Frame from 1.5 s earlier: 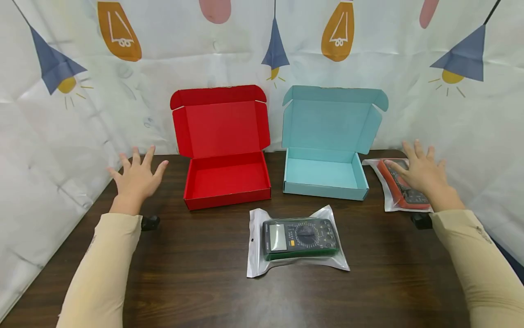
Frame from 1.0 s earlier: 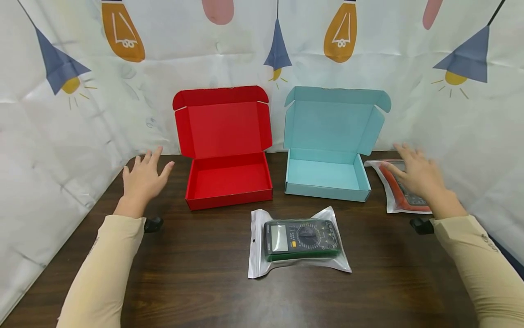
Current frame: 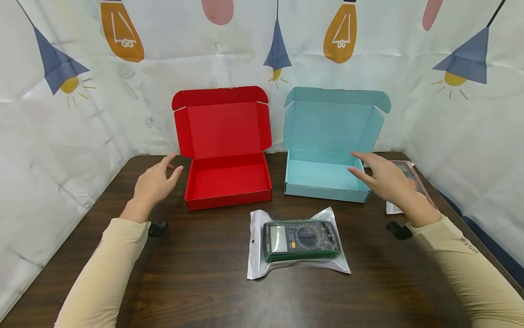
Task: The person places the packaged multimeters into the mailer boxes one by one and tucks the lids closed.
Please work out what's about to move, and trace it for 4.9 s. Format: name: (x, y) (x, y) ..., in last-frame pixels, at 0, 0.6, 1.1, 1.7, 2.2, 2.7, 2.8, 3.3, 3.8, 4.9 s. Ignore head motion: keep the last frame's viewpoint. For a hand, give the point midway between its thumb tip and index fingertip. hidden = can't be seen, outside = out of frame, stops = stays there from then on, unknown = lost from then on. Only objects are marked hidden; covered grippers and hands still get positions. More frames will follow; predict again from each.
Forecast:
green multimeter in plastic pouch: (301, 241) (301, 241) (301, 241) (301, 241) (301, 241) (300, 240) (300, 240) (300, 239) (297, 231) (284, 210)
left hand: (168, 160) (174, 166) (176, 172) (178, 173) stops
right hand: (345, 161) (312, 180) (290, 210) (275, 232) (277, 247) (276, 249) (276, 249) (277, 247) (277, 239) (263, 216)

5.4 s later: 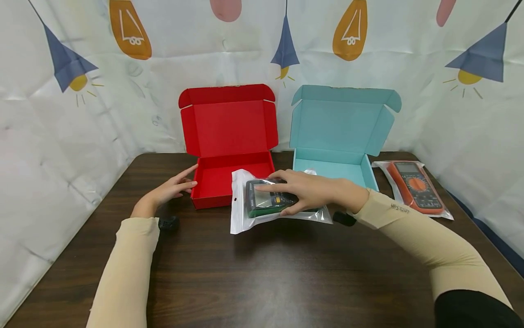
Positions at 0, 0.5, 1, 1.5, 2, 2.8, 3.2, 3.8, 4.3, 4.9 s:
green multimeter in plastic pouch: (282, 199) (272, 190) (264, 184) (254, 177) (245, 167) (237, 166) (238, 166) (234, 171) (236, 177) (236, 178)
right hand: (261, 203) (251, 194) (242, 188) (232, 181) (227, 171) (217, 170) (218, 170) (213, 180) (214, 184) (216, 184)

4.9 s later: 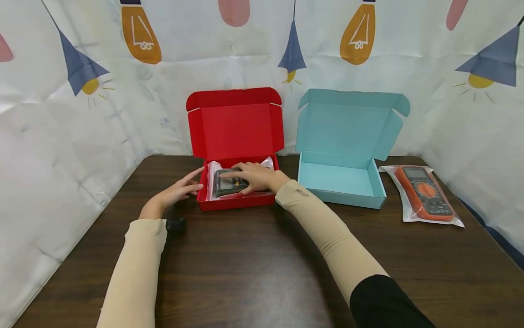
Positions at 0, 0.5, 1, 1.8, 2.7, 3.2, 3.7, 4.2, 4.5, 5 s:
left hand: (193, 177) (193, 178) (193, 177) (192, 177) (192, 174) (180, 156) (182, 144) (183, 144) (184, 147) (183, 150)
right hand: (222, 186) (223, 187) (223, 187) (224, 187) (244, 167) (265, 140) (269, 137) (269, 138) (269, 141) (266, 147)

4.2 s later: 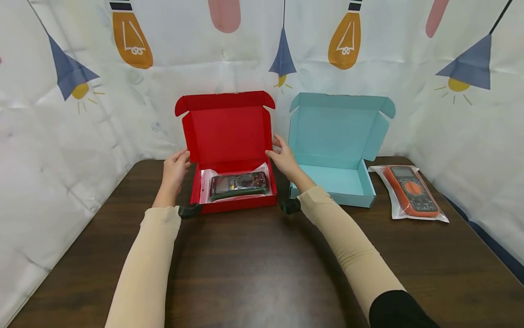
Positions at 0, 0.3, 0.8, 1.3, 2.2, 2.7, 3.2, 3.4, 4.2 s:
right hand: (262, 140) (261, 143) (258, 149) (256, 154) (260, 153) (264, 148) (264, 150) (264, 152) (263, 155)

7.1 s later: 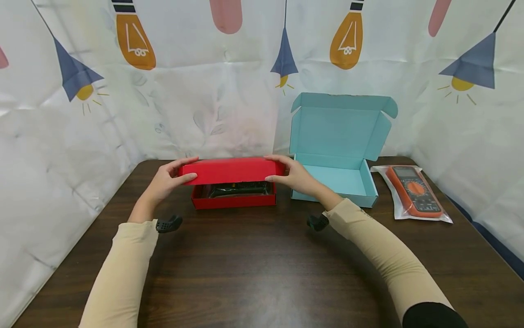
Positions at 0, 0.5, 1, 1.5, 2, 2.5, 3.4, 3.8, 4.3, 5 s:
left hand: (186, 167) (190, 177) (194, 183) (196, 188) (203, 190) (213, 189) unknown
right hand: (257, 168) (258, 181) (256, 187) (255, 191) (255, 197) (254, 200) (258, 204) (273, 201) (273, 204) (270, 207)

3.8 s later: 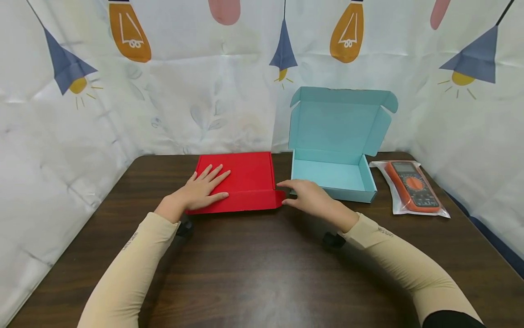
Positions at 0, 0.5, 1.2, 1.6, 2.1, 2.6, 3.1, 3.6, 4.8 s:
right hand: (272, 197) (272, 200) (269, 203) (268, 202) (264, 197) (259, 194) stops

